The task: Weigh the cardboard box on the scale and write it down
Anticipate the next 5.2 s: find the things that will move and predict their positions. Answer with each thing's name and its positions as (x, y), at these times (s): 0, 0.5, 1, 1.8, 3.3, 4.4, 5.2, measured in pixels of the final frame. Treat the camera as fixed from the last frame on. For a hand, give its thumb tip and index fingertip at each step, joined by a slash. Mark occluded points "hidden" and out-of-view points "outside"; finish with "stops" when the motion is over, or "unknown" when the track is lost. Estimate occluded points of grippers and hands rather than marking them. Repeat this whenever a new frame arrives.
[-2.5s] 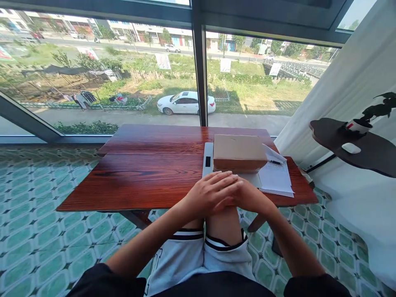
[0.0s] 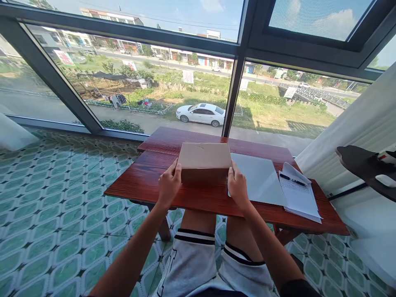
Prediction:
black pen: (292, 180) (292, 180) (292, 180) (292, 180) (286, 181) (306, 192) (305, 191)
left hand: (178, 165)/(178, 160) (177, 167)/(178, 162) (177, 166)/(176, 159) (240, 171)/(252, 165) (302, 230)/(312, 230) (300, 227)/(308, 227) (300, 227)/(305, 227)
right hand: (231, 168)/(230, 160) (227, 171)/(228, 163) (227, 173)/(227, 163) (272, 169)/(269, 162) (300, 185)/(298, 184) (292, 180)/(295, 189) (292, 180)/(294, 189)

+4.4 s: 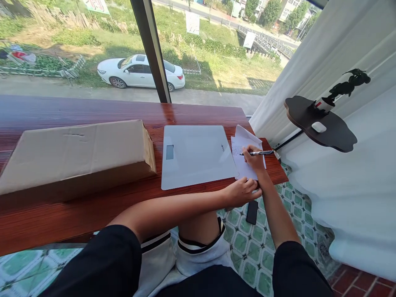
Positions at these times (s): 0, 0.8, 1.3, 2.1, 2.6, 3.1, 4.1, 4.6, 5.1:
black pen: (257, 153) (257, 152) (255, 151) (255, 151) (256, 151) (255, 151) (255, 151) (255, 147) (245, 142)
right hand: (243, 147)/(247, 156) (243, 147)/(245, 155) (241, 147)/(244, 155) (241, 148)/(245, 155) (244, 147)/(245, 154) (243, 147)/(245, 155) (243, 147)/(245, 155) (254, 143)/(257, 140) (254, 146)/(255, 140)

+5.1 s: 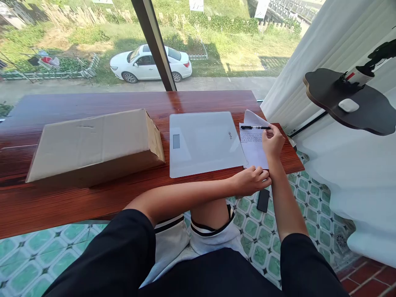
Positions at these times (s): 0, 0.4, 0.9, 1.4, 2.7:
left hand: (259, 182)/(265, 180) (260, 182)/(264, 180) (258, 184)/(265, 180) (234, 188)/(239, 184) (43, 191)/(25, 181)
right hand: (265, 132)/(267, 125) (266, 130)/(265, 124) (264, 131)/(262, 130) (264, 131)/(260, 134) (249, 131)/(251, 139)

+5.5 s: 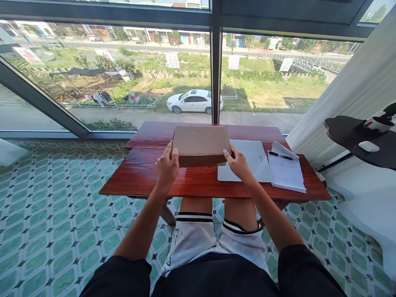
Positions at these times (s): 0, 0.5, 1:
brown cardboard box: (201, 145) (226, 144) (246, 144)
right hand: (225, 151)/(222, 144) (250, 149)/(247, 141) (270, 149)/(268, 142)

